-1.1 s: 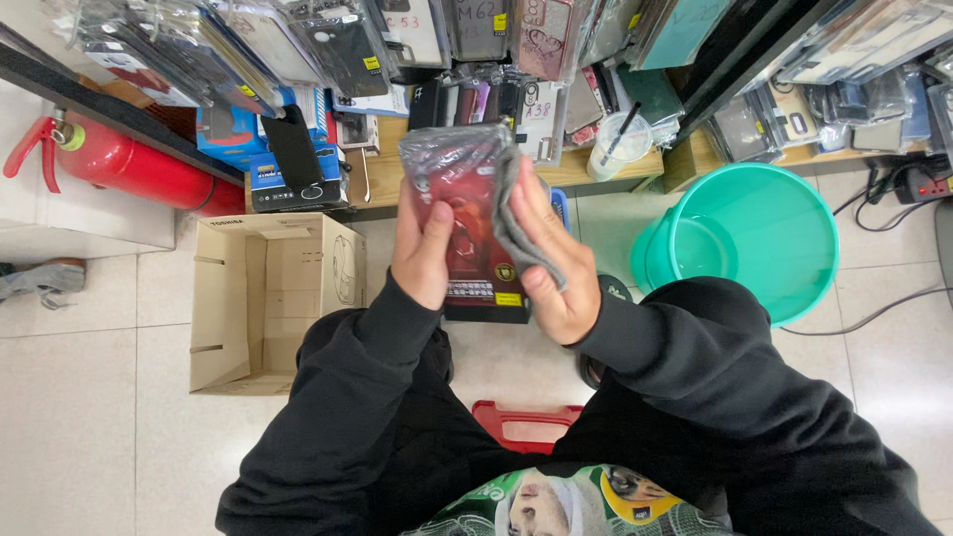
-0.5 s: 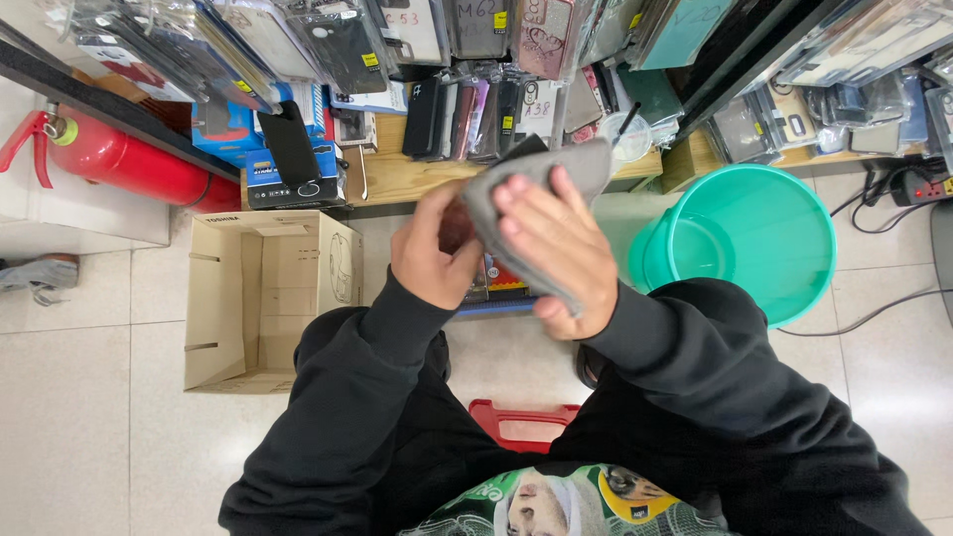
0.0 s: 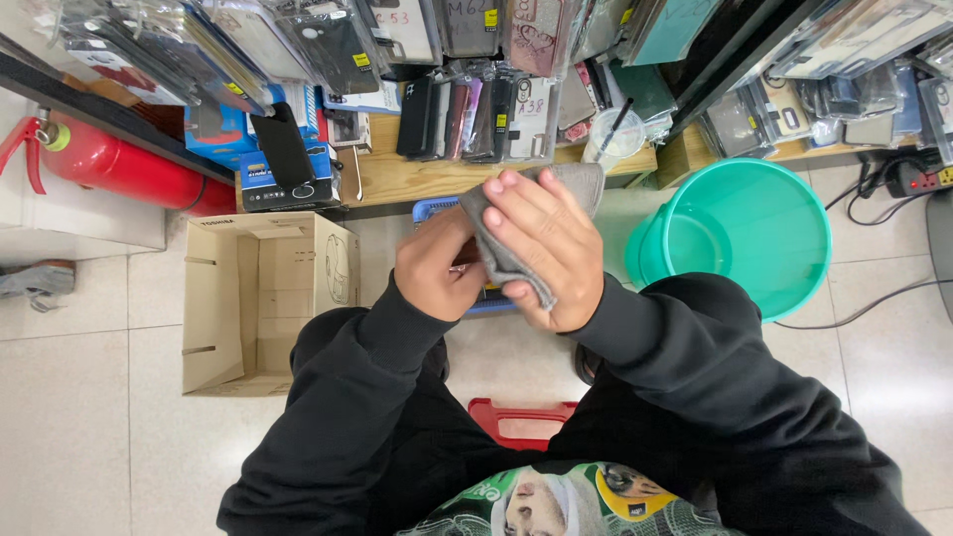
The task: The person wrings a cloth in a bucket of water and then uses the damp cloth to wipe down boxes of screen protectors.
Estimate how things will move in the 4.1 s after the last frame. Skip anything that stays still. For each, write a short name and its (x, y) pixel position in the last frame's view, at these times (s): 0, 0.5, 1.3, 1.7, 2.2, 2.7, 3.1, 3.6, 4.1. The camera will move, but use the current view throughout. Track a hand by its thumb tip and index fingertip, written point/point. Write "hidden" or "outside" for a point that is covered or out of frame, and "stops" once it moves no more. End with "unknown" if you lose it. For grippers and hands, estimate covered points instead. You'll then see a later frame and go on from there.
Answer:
stack of red screen protector boxes: (474, 246) (489, 205) (476, 245) (487, 214) (446, 223) (444, 198) (498, 274) (443, 205) (478, 272)
gray cloth: (529, 216) (563, 186) (530, 207) (547, 208) (502, 226) (464, 263) (503, 185) (509, 189) (488, 198)
left hand: (489, 242)/(490, 223) (470, 222)/(468, 190) (492, 234)/(497, 207) (474, 226)/(453, 177) (419, 155)/(469, 159) (399, 193)/(433, 159) (471, 230)/(512, 215) (376, 174)/(421, 156) (452, 212)/(493, 197)
right hand: (511, 296)/(482, 211) (601, 154)/(560, 123) (512, 286)/(486, 208) (566, 149)/(528, 139) (542, 188)/(497, 188) (437, 335)/(410, 269) (495, 240)/(483, 158) (529, 257)/(485, 178) (469, 265)/(462, 182)

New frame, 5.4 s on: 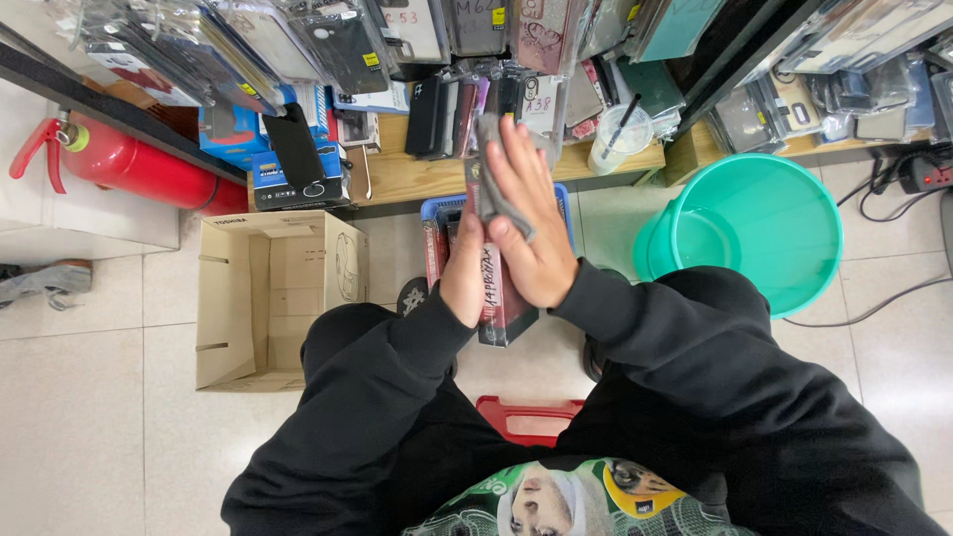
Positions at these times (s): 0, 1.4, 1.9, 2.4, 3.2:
stack of red screen protector boxes: (491, 253) (454, 202) (480, 180) (475, 168) (421, 154)
gray cloth: (499, 176) (525, 232) (555, 168) (502, 204) (754, 223)
left hand: (467, 203)/(494, 172) (497, 208)/(421, 147) (479, 208)/(460, 150) (474, 199)/(470, 156) (445, 212)/(408, 221)
right hand: (498, 222)/(490, 144) (552, 175)/(503, 166) (586, 226)/(548, 140) (496, 309)/(457, 230) (872, 201)/(798, 167)

